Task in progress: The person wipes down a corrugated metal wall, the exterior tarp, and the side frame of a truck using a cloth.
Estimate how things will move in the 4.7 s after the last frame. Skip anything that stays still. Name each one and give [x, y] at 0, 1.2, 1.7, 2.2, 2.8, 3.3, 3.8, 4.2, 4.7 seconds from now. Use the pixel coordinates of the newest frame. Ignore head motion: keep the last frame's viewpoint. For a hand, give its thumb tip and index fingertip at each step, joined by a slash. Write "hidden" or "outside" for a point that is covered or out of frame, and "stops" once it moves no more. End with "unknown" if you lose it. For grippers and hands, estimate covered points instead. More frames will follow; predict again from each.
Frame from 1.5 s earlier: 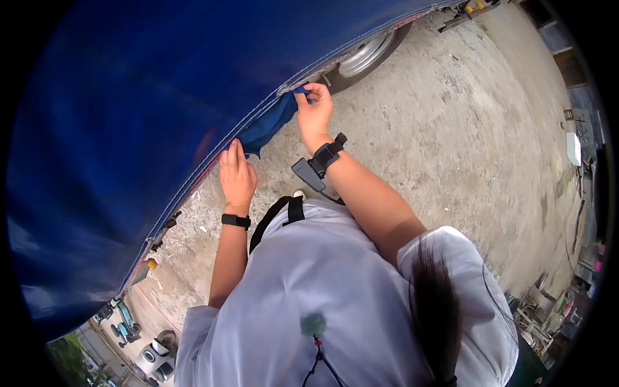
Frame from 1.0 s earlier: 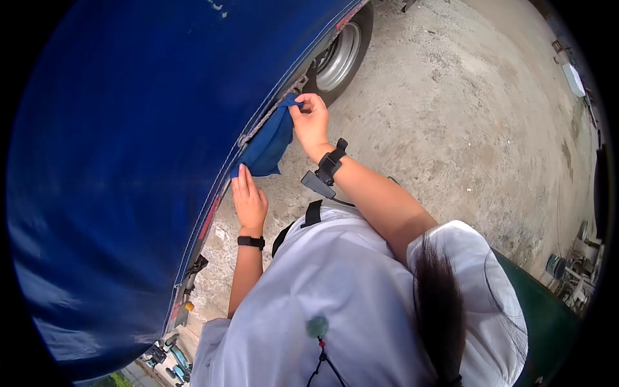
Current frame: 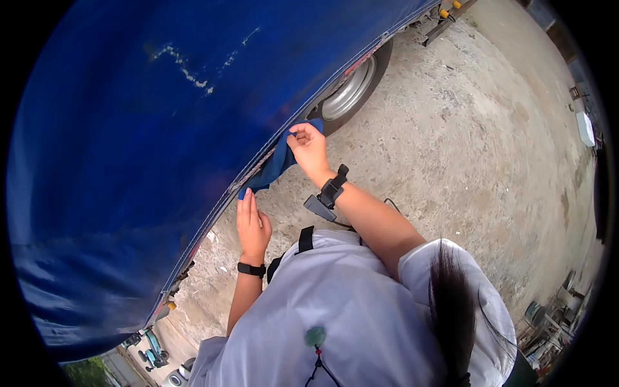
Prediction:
blue cleaning cloth: [277, 163] [288, 137] [317, 113] [358, 70] [389, 37] [418, 32] [413, 34] [422, 29] [449, 14]
left hand: [257, 212]/[249, 193] [267, 155]/[263, 136] [296, 141]/[304, 126] [330, 111]/[337, 88] [370, 85]/[375, 61] [389, 61]/[392, 38] [390, 61]/[392, 37] [398, 55]/[402, 35] [428, 31]/[433, 18]
right hand: [289, 135]/[291, 131] [310, 110]/[315, 100] [339, 83]/[344, 77] [371, 49]/[377, 48] [388, 34]/[394, 30] [409, 19]/[411, 17] [404, 26]/[405, 24] [421, 15]/[417, 15] [453, 4]/[452, 6]

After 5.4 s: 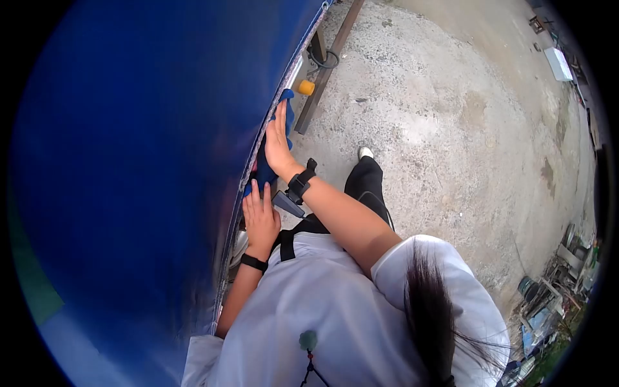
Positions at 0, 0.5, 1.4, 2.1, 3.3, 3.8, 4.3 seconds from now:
blue cleaning cloth: [265, 160] [294, 95] [293, 99] [302, 100] [295, 115] [278, 158] [292, 138]
left hand: [269, 208]/[264, 183] [287, 155]/[284, 124] [296, 160]/[293, 133] [308, 137]/[301, 112] [292, 164]/[276, 139] [288, 189]/[271, 170] [295, 182]/[286, 172]
right hand: [271, 123]/[280, 103] [300, 63]/[309, 52] [299, 76]/[302, 74] [305, 77]/[306, 83] [315, 95]/[311, 98] [283, 145]/[286, 142] [277, 154]/[279, 150]

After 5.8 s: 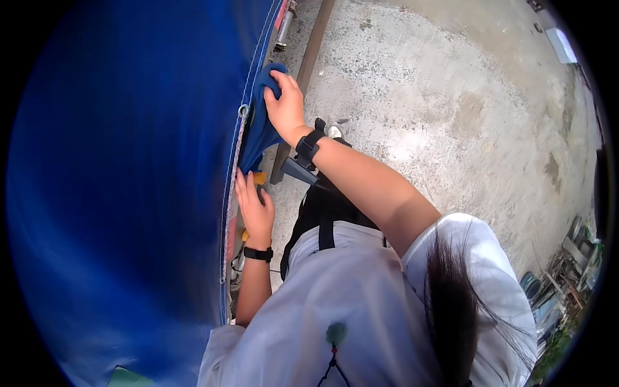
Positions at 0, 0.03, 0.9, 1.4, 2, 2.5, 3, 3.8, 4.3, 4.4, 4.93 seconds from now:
blue cleaning cloth: [259, 121] [260, 115] [281, 36] outside hidden hidden hidden hidden hidden hidden hidden
left hand: [260, 191]/[249, 172] [261, 187]/[249, 166] [292, 80]/[287, 55] [309, 15]/outside unknown
right hand: [268, 90]/[271, 74] [268, 83]/[272, 67] [284, 24]/[281, 15] outside unknown

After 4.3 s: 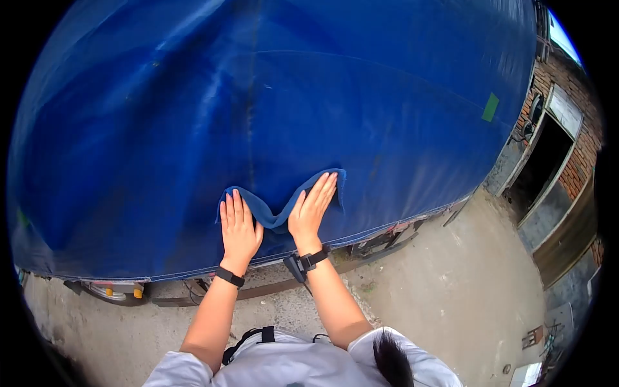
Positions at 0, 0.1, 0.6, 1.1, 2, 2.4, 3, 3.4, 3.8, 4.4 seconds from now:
blue cleaning cloth: [278, 215] [267, 215] [225, 169] [252, 229] [387, 234] [403, 229] [412, 225] [417, 224] [459, 203] [494, 142]
left hand: [258, 217]/[239, 193] [247, 218]/[225, 196] [188, 146]/[170, 115] [227, 213]/[212, 195] [358, 212]/[346, 199] [377, 220]/[370, 208] [389, 235]/[390, 225] [404, 232]/[409, 221] [440, 207]/[443, 200] [490, 139]/[493, 137]
right hand: [302, 190]/[327, 171] [281, 198]/[304, 176] [256, 140]/[286, 106] [280, 235]/[290, 224] [412, 242]/[414, 242] [428, 237]/[429, 238] [428, 218]/[433, 216] [425, 219]/[428, 216] [470, 194]/[471, 191] [499, 139]/[507, 138]

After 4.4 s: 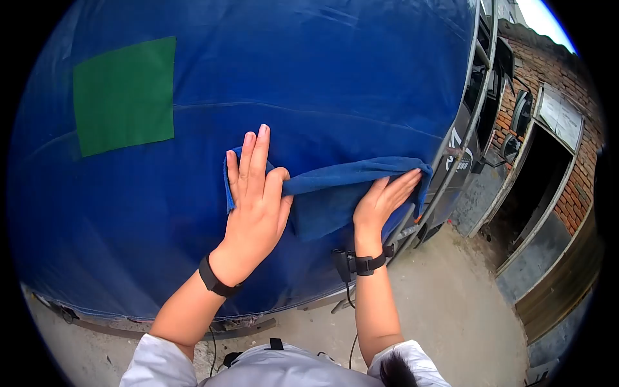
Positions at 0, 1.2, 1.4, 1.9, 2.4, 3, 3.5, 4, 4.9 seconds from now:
blue cleaning cloth: [331, 192] [50, 151] [54, 146] [318, 88] [322, 230] [135, 244] [208, 290] [339, 238] [219, 261]
left hand: [281, 190]/[281, 182] [33, 188]/[27, 186] [50, 171]/[35, 161] [270, 138]/[264, 78] [301, 249]/[291, 225] [121, 258]/[104, 243] [180, 296]/[158, 282] [311, 250]/[318, 222] [190, 268]/[163, 243]

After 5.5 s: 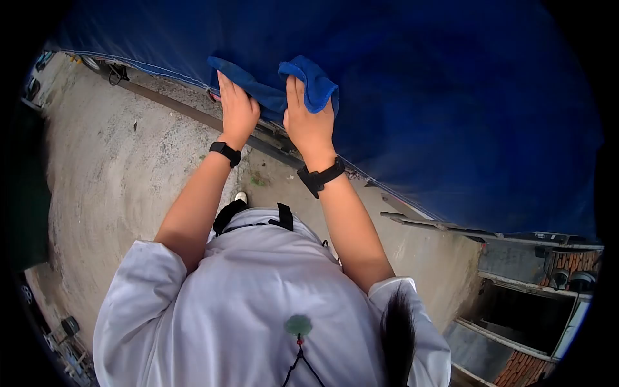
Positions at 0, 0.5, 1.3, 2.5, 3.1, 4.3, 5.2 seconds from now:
blue cleaning cloth: [273, 94] [398, 169] [427, 210] [510, 231] [539, 259] hidden [491, 230]
left hand: [249, 93]/[232, 66] [370, 158]/[385, 135] [400, 198]/[417, 186] [498, 243]/[514, 234] [546, 257]/[550, 252] unknown
right hand: [296, 104]/[294, 73] [419, 191]/[448, 195] [446, 220]/[461, 230] [516, 223]/[521, 214] [552, 254]/[556, 246] unknown

